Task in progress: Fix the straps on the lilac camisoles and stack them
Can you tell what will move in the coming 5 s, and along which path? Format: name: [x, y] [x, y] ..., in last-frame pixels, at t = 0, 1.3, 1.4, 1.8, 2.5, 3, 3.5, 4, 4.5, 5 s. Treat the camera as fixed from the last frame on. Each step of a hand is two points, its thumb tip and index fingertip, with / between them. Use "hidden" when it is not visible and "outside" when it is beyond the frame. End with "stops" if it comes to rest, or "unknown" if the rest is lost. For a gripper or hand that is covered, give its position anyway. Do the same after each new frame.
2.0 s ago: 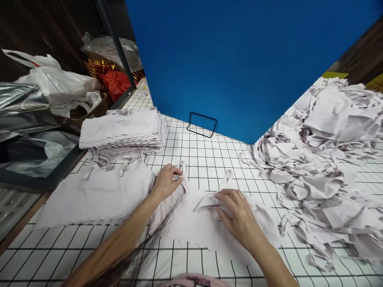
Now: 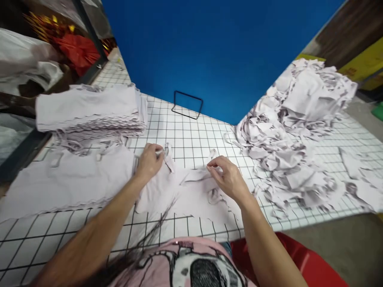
lilac camisole: [189, 190] [203, 187] [201, 185] [199, 182] [200, 202] [247, 205] [250, 171] [259, 127] [250, 73] [228, 12]
left hand: [163, 153]/[162, 151] [181, 170]/[170, 171] [180, 173]/[168, 174] [184, 173]/[171, 173] [179, 195]/[165, 202] [252, 190]/[245, 180] [235, 204]/[227, 188] [155, 131]/[161, 105] unknown
right hand: [211, 168]/[208, 169] [244, 195]/[245, 187] [237, 200]/[238, 193] [229, 200]/[226, 201] [239, 233]/[236, 222] [238, 178]/[233, 169] [282, 141]/[280, 148] outside unknown

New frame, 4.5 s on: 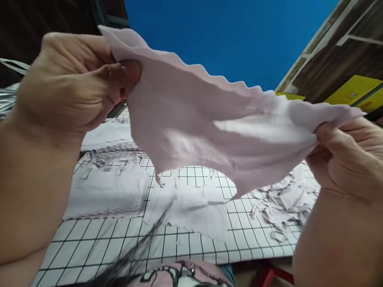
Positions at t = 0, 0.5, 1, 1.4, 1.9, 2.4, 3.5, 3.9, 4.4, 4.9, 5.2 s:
lilac camisole: [218, 128] [213, 93] [187, 194] [188, 203] [187, 204] [198, 205] [186, 196] [195, 202] [190, 197] [186, 198] [185, 197]
left hand: [137, 64]/[146, 55] [164, 64]/[165, 63] [152, 195]/[158, 195] [148, 209]/[154, 208] [147, 210]/[153, 212] [191, 196]/[194, 195] [214, 195]/[217, 186] [213, 188]/[214, 188] [222, 204]/[222, 205] [213, 209]/[213, 208] [211, 209]/[209, 209]
right hand: [308, 126]/[307, 118] [265, 97]/[273, 99] [229, 213]/[222, 211] [232, 230]/[224, 226] [233, 236]/[224, 232] [226, 184]/[225, 186] [223, 220]/[215, 211] [228, 197]/[221, 192] [228, 191]/[222, 186] [216, 209]/[214, 207] [216, 210]/[214, 207]

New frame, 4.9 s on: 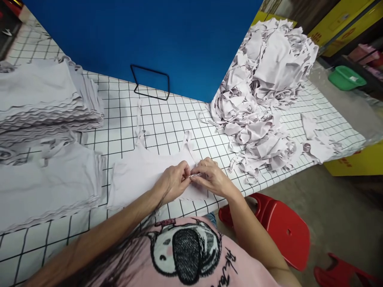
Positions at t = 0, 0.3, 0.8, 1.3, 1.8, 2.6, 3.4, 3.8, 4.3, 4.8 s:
left hand: [190, 178]/[189, 177] [186, 180]/[184, 181] [189, 184]/[182, 185] [184, 179]/[183, 180] [181, 167]/[179, 166] [183, 166]/[180, 169] [183, 166]/[181, 160] [187, 169]/[190, 155] [171, 168]/[174, 153] [150, 165]/[152, 150]
right hand: [192, 178]/[190, 176] [193, 178]/[191, 175] [199, 148]/[188, 144] [186, 179]/[185, 177] [185, 161]/[185, 163] [184, 164]/[184, 165] [190, 130]/[188, 132] [185, 129]/[188, 131] [154, 121]/[161, 125] [128, 123]/[131, 124]

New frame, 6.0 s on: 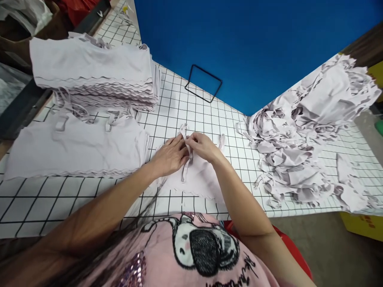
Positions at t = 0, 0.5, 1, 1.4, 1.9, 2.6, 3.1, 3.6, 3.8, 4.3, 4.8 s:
left hand: [188, 156]/[189, 151] [188, 156]/[187, 153] [188, 156]/[192, 150] [189, 156]/[193, 149] [187, 151]/[189, 144] [190, 154]/[189, 158] [181, 155]/[181, 159] [176, 157]/[174, 155] [183, 160]/[181, 156] [184, 157]/[181, 160] [185, 158]/[181, 161]
right hand: [186, 139]/[191, 143] [183, 140]/[191, 143] [189, 154]/[195, 160] [207, 170]/[202, 174] [203, 157]/[205, 161] [194, 142]/[196, 148] [184, 155]/[182, 154] [190, 144]/[190, 146] [192, 146]/[192, 148] [186, 154]/[186, 157] [188, 155]/[188, 160]

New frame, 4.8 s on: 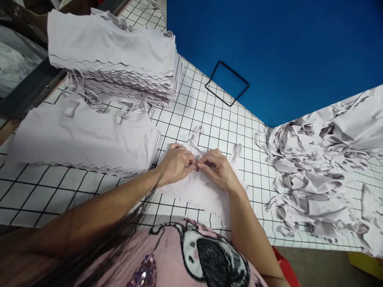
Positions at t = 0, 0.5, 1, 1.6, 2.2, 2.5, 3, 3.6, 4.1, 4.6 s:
lilac camisole: [196, 187] [197, 189] [198, 185] [203, 187] [202, 187] [202, 187] [206, 188] [209, 190] [173, 199] [49, 103]
left hand: [196, 165]/[191, 169] [195, 165]/[191, 169] [198, 166]/[192, 169] [195, 168]/[190, 170] [194, 164]/[194, 156] [198, 169]/[203, 151] [193, 164]/[196, 151] [171, 175]/[168, 172] [82, 146]/[95, 111] outside
right hand: [200, 164]/[199, 168] [205, 162]/[202, 168] [212, 151]/[204, 156] [193, 120]/[198, 126] [187, 117]/[199, 124] [187, 119]/[200, 123] [244, 169]/[249, 174] [233, 205]/[243, 217] [255, 177]/[264, 152] [112, 118]/[139, 105]

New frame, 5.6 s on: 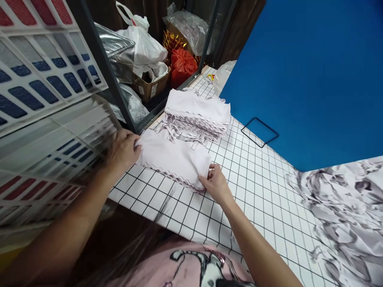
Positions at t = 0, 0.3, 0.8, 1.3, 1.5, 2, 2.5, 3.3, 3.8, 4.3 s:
lilac camisole: [174, 157] [172, 154] [196, 161] stops
lilac camisole: hidden hidden hidden [345, 217] [279, 202] [247, 203] [257, 209] [293, 201] [345, 121] [334, 153]
left hand: [144, 146]/[145, 141] [189, 158]/[193, 149] unknown
right hand: [201, 176]/[207, 169] [205, 164]/[211, 153] [223, 144]/[224, 141] [320, 212]/[312, 209] [252, 205]/[247, 202] [315, 221]/[309, 212] [274, 227]/[272, 230] [372, 220]/[358, 211] outside outside

